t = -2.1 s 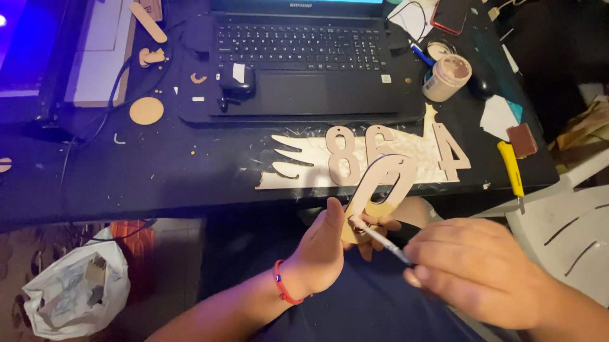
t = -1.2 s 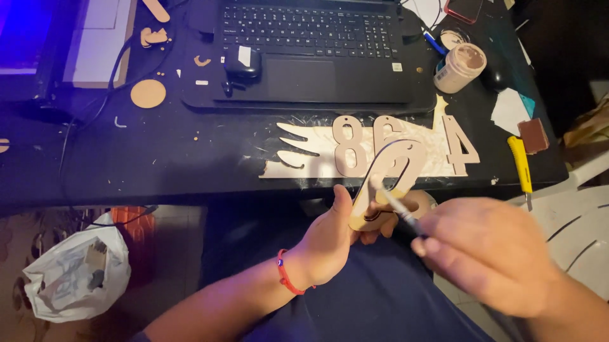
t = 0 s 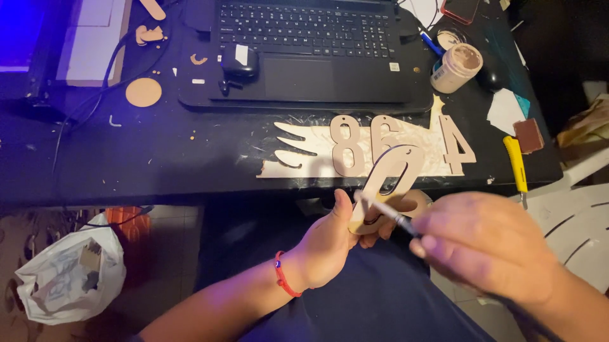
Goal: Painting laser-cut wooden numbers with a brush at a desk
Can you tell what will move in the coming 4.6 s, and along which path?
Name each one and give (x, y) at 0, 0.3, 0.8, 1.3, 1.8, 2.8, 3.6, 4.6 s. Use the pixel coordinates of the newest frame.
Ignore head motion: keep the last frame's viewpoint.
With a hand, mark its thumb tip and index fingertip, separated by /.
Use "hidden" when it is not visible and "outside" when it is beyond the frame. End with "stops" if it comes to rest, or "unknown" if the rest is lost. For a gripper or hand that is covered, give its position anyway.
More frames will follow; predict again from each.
black-handled paintbrush: (438, 252) (481, 247) (440, 257) (460, 244) (483, 238) (458, 260) (502, 243) (464, 257)
left hand: (337, 187)/(409, 208) (331, 187)/(411, 209) (336, 190)/(400, 191) (340, 186)/(397, 195) (340, 186)/(402, 185) (339, 185)/(383, 212) (335, 185)/(391, 193) (332, 192)/(387, 168)
right hand: (421, 253)/(426, 243) (468, 254)/(479, 242) (442, 262)/(430, 254) (447, 252)/(440, 236) (464, 244)/(475, 234) (470, 275)/(445, 261) (478, 240)/(495, 237) (440, 252)/(455, 249)

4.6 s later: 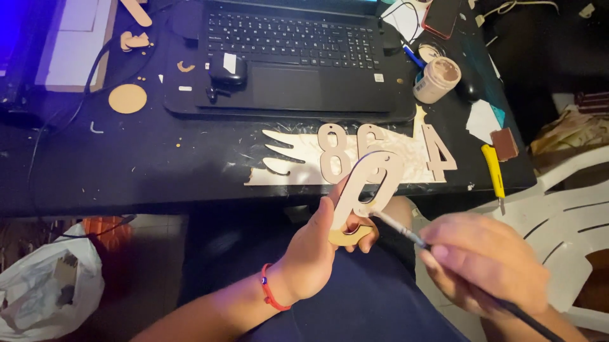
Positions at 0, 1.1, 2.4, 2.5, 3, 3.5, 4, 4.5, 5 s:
wooden number 9: (364, 199) (357, 200) (356, 210) (355, 210) (356, 207) (356, 204) (358, 206) (356, 213) (357, 215)
black-handled paintbrush: (447, 259) (432, 282) (491, 231) (523, 206) (422, 300) (432, 289) (435, 300) (483, 261) (492, 238)
left hand: (321, 197)/(374, 174) (317, 201)/(369, 171) (317, 201)/(379, 191) (316, 200)/(377, 190) (313, 200)/(368, 186) (312, 199)/(374, 185) (314, 199)/(367, 187) (313, 206)/(375, 191) (316, 207)/(373, 194)
right hand: (425, 255)/(439, 252) (417, 277)/(430, 272) (469, 229)/(485, 221) (498, 214)/(518, 208) (421, 302)/(423, 295) (431, 301)/(428, 286) (429, 309)/(428, 290) (477, 268)/(480, 250) (473, 242)/(489, 232)

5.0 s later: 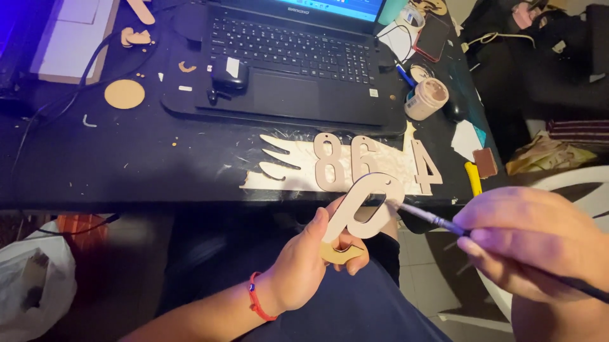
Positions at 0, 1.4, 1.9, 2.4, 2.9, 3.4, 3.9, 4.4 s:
wooden number 9: (359, 219) (350, 202) (350, 230) (366, 224) (354, 231) (345, 235) (340, 240) (339, 243)
black-handled paintbrush: (485, 243) (505, 227) (427, 231) (453, 220) (441, 215) (472, 243) (465, 233) (465, 279)
left hand: (321, 208)/(373, 200) (304, 214)/(375, 203) (384, 225)/(369, 176) (367, 261)/(363, 182) (358, 269)/(344, 205) (354, 263)/(324, 225) (351, 266)/(321, 232) (350, 265)/(316, 231)
right hand: (467, 247)/(483, 237) (519, 263)/(502, 246) (385, 220)/(415, 218) (409, 221)/(431, 209) (399, 215)/(419, 203) (480, 246)/(465, 240) (468, 231)/(455, 231) (468, 282)/(451, 272)

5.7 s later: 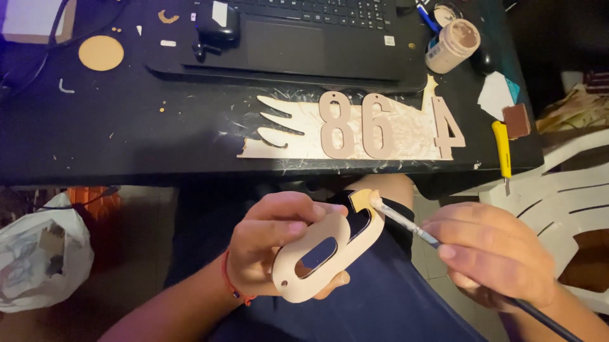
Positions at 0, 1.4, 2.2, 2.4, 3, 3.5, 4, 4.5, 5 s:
wooden number 9: (328, 246) (326, 256) (324, 257) (327, 254) (330, 265) (328, 263) (339, 264) stops
black-handled paintbrush: (459, 260) (466, 237) (467, 291) (528, 288) (511, 247) (483, 256) (472, 261) (469, 253) (475, 210)
left hand: (339, 286)/(296, 227) (333, 301)/(302, 227) (330, 301)/(299, 224) (331, 299)/(299, 221) (328, 313)/(305, 225) (327, 309)/(301, 221) (340, 310)/(322, 231) stops
right hand: (447, 263)/(448, 253) (463, 242)/(448, 231) (471, 317)/(460, 292) (541, 298)/(525, 288) (550, 259)/(512, 248) (494, 268)/(467, 259) (469, 274)/(443, 267) (461, 261)/(439, 253) (464, 210)/(443, 210)

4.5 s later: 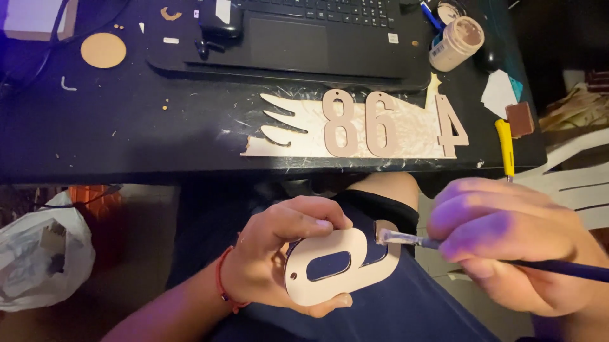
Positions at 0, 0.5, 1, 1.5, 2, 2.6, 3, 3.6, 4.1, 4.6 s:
wooden number 9: (343, 263) (346, 265) (344, 263) (341, 261) (337, 263) (329, 264) (321, 264) (303, 272) (301, 262) (321, 267)
black-handled paintbrush: (481, 255) (486, 210) (491, 181) (497, 177) (493, 181) (524, 218) (514, 234) (528, 226) (544, 227) (493, 208)
left hand: (345, 308)/(325, 228) (346, 311)/(329, 230) (343, 308)/(321, 226) (341, 307)/(318, 225) (337, 309)/(312, 226) (331, 308)/(297, 231) (332, 300)/(284, 242) (329, 300)/(259, 227) (311, 301)/(262, 226) (317, 310)/(279, 236)
right hand: (472, 262)/(448, 254) (474, 211)/(452, 211) (492, 176)/(476, 181) (498, 167)/(479, 182) (495, 172)/(480, 184) (532, 205)/(509, 216) (518, 227)/(490, 236) (549, 226)/(508, 222) (570, 241)/(549, 221) (486, 220)/(485, 215)

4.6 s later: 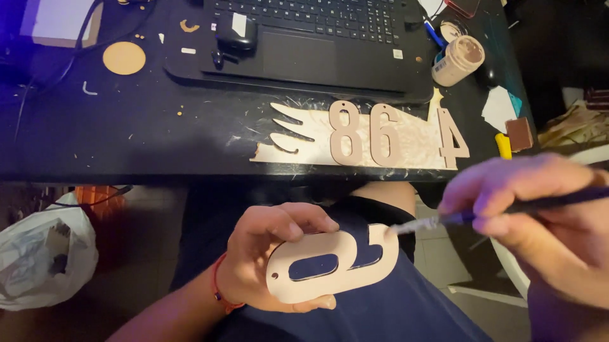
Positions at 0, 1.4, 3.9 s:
wooden number 9: (332, 264) (420, 181) (466, 127)
black-handled paintbrush: (495, 211) (590, 218) (515, 220)
left hand: (325, 309)/(292, 234) (401, 189)/(387, 130) (478, 272)/(422, 268)
right hand: (488, 223)/(487, 218) outside/(593, 222) (489, 219)/(501, 218)

